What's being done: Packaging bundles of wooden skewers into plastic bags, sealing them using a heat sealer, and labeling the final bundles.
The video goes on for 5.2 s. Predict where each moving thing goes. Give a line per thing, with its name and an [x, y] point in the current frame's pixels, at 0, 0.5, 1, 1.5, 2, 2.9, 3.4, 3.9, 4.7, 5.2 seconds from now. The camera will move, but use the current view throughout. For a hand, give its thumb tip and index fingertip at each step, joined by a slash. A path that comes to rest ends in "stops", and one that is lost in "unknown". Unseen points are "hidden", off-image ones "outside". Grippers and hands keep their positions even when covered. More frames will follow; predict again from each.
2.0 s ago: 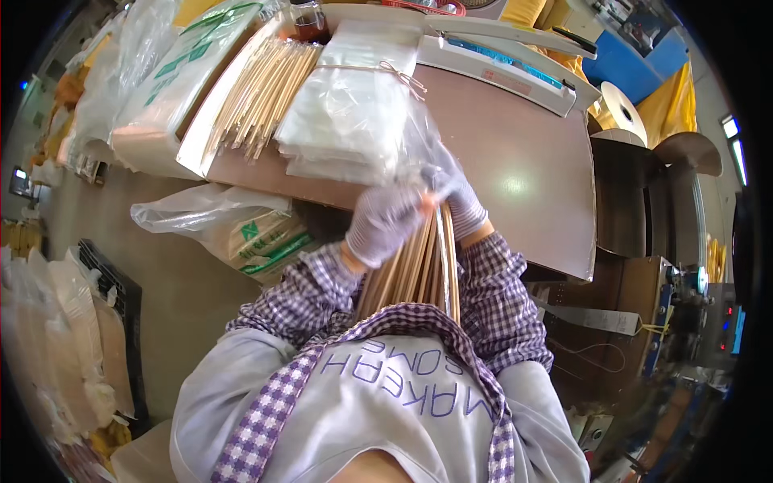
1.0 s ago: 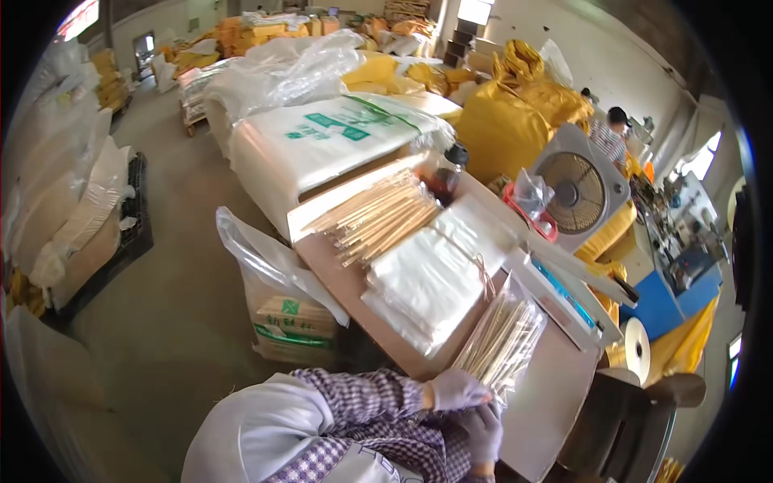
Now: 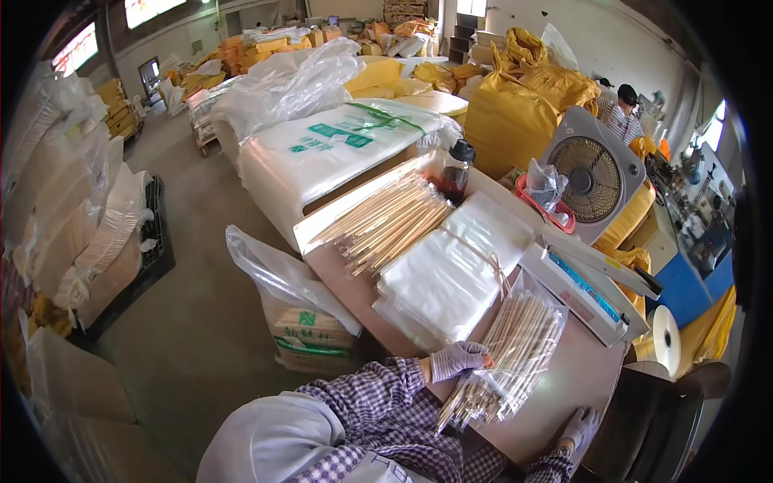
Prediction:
clear plastic bag: [519, 345] [518, 345] [519, 345] [518, 345] [519, 344] [521, 344] [520, 344] [522, 343] [515, 344] [536, 324]
bundle of wooden skewers: [510, 360] [508, 360] [509, 362] [509, 360] [510, 360] [511, 358] [511, 358] [512, 357] [504, 354] [533, 329]
left hand: [487, 357]/[490, 364] [487, 357]/[491, 365] [487, 355]/[493, 360] [487, 354]/[493, 361] [489, 353]/[493, 360] [490, 353]/[495, 360] [489, 354]/[494, 360] [491, 353]/[496, 360] [499, 346]/[497, 356] [591, 410]/[596, 387]
right hand: [583, 410]/[592, 410] [582, 411]/[591, 411] [583, 411]/[592, 410] [583, 411]/[592, 411] [583, 410]/[591, 410] [585, 410]/[591, 410] [583, 410]/[591, 410] [585, 409]/[592, 410] [580, 402]/[586, 401] [616, 426]/[633, 432]

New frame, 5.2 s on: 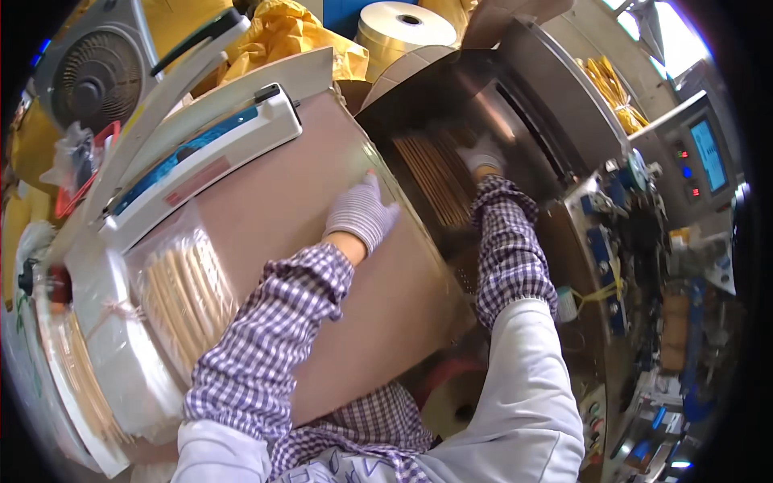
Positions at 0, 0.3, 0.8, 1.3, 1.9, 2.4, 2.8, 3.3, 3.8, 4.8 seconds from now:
clear plastic bag: [185, 287] [185, 287] [185, 287] [185, 287] [198, 332] [239, 420] [210, 304] [195, 356] [157, 348] [232, 231]
bundle of wooden skewers: [187, 299] [187, 299] [187, 299] [187, 299] [199, 328] [218, 388] hidden hidden hidden hidden
bundle of wooden skewers: [435, 179] [428, 165] [407, 260] outside [304, 457] outside hidden hidden hidden hidden
heat sealer lever arm: [151, 111] [151, 111] [151, 111] [151, 111] [151, 111] [151, 111] [151, 111] [151, 111] [151, 111] [165, 140]
left hand: [399, 204]/[371, 172] [419, 170]/[367, 150] [409, 351]/[383, 219] outside/[383, 437] [237, 425]/[244, 413] outside [124, 368]/[131, 354] [50, 403]/[57, 391] [178, 433]/[95, 345] [178, 211]/[198, 203]
right hand: [468, 146]/[497, 128] [437, 151]/[440, 153] [414, 348]/[468, 143] [356, 474]/[318, 431] [260, 415]/[246, 407] [308, 457]/[304, 450] [247, 302]/[253, 295] [173, 324]/[146, 301] [40, 258]/[39, 265] [276, 106]/[260, 57]

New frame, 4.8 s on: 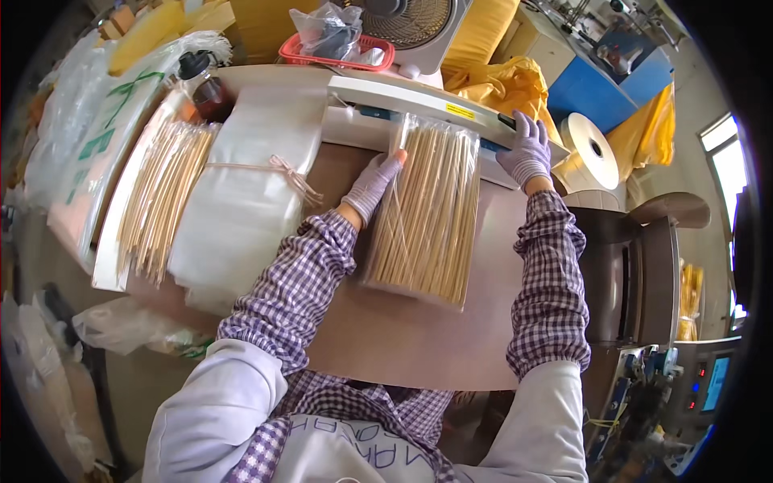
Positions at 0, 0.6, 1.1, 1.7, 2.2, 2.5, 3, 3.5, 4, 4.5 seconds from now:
clear plastic bag: [425, 208] [426, 225] [426, 225] [209, 297] [150, 290] [141, 346] hidden hidden hidden hidden
heat sealer lever arm: [429, 103] [438, 96] [441, 93] [447, 84] stops
large plastic bag with green print: [145, 328] [145, 328] [171, 324] [162, 335] [156, 360] [144, 369] [145, 346] hidden hidden hidden
bundle of wooden skewers: hidden hidden hidden hidden hidden hidden hidden [574, 331] [574, 331] [542, 282]
left hand: [402, 159]/[401, 162] [128, 315]/[110, 311] [87, 306]/[89, 312] [99, 307]/[109, 310] [123, 363]/[140, 377] [115, 382]/[131, 397] [98, 336]/[99, 326] [135, 289]/[117, 283] [475, 359]/[490, 327] [542, 273]/[540, 231]
right hand: [504, 153]/[519, 114] [517, 135]/[526, 103] [486, 144]/[508, 128] [253, 299]/[239, 282] [174, 283]/[171, 257] [175, 334]/[166, 323] [153, 341]/[145, 328] [428, 388]/[433, 378] [538, 306]/[572, 291] [562, 268]/[564, 274]

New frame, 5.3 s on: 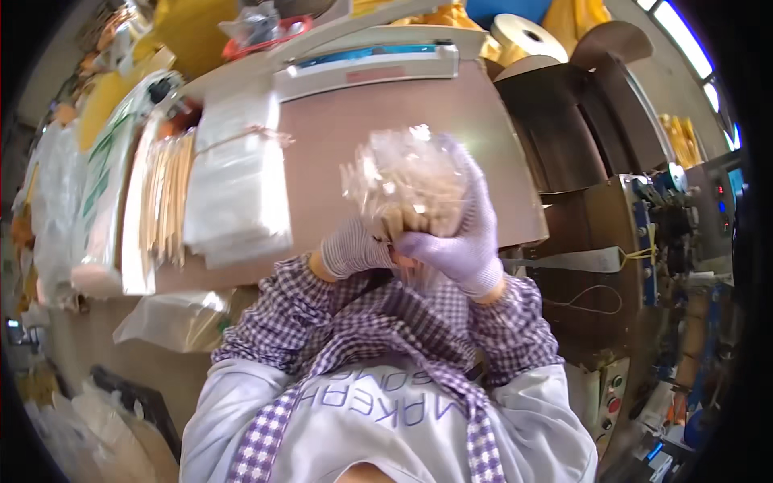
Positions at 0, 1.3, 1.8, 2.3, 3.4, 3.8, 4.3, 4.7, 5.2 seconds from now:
bundle of wooden skewers: [408, 199] [314, 318] [331, 319] [321, 323] [374, 180] [381, 179] [385, 174] stops
clear plastic bag: hidden [262, 229] [291, 202] [300, 187] [366, 175] [378, 183] [381, 177] stops
left hand: [382, 212]/[407, 185] [231, 252]/[231, 231] [280, 255]/[275, 242] [325, 243]/[327, 238] [369, 250]/[371, 242] [386, 262]/[390, 259] [394, 250]/[396, 248] stops
right hand: [400, 249]/[441, 136] [288, 252]/[296, 247] [306, 244]/[312, 241] [332, 233]/[315, 221] [410, 240]/[411, 228] [483, 157]/[498, 152] stops

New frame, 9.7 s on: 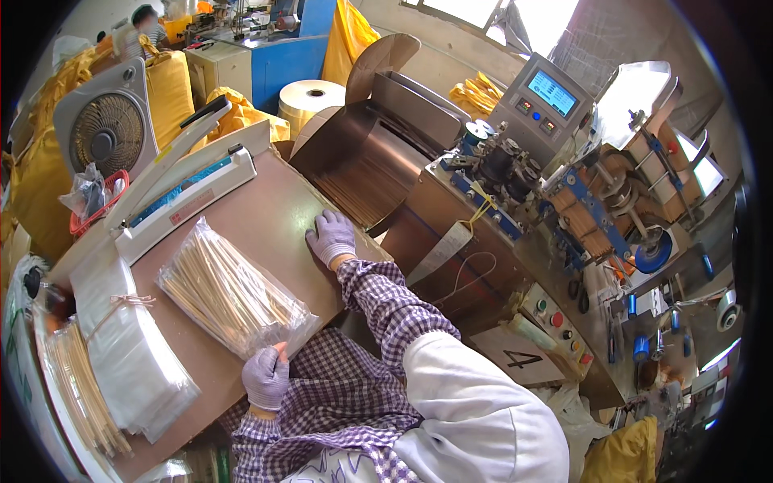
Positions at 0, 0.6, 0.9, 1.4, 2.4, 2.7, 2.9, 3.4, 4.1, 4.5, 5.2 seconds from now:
bundle of wooden skewers: [233, 295] [206, 285] [206, 285] [206, 285] [218, 276] [221, 285] [213, 279] [214, 303] hidden hidden hidden
clear plastic bag: [238, 296] [209, 287] [209, 287] [209, 287] [225, 282] [226, 288] [219, 283] [236, 321] [274, 373] [203, 233] [197, 252]
bundle of wooden skewers: [356, 193] [356, 193] [358, 199] [311, 166] [326, 407] [321, 430] [311, 422] [295, 406] [289, 404] [157, 428] [143, 464]
left hand: [284, 355]/[282, 348] [321, 227]/[307, 215] [338, 197]/[308, 181] [333, 196]/[325, 181] [261, 320]/[251, 314] [260, 323]/[257, 327] [251, 331]/[245, 323] [261, 357]/[257, 349] [351, 453]/[350, 442] [111, 233]/[104, 219] [68, 232]/[75, 231]
right hand: [310, 232]/[320, 222] [321, 188]/[333, 167] [378, 181]/[391, 169] [321, 191]/[320, 167] [325, 316]/[312, 323] [308, 330]/[289, 341] [286, 332]/[264, 330] [325, 406]/[304, 371] [341, 409]/[338, 382] [205, 202]/[196, 198] [221, 157]/[214, 160]

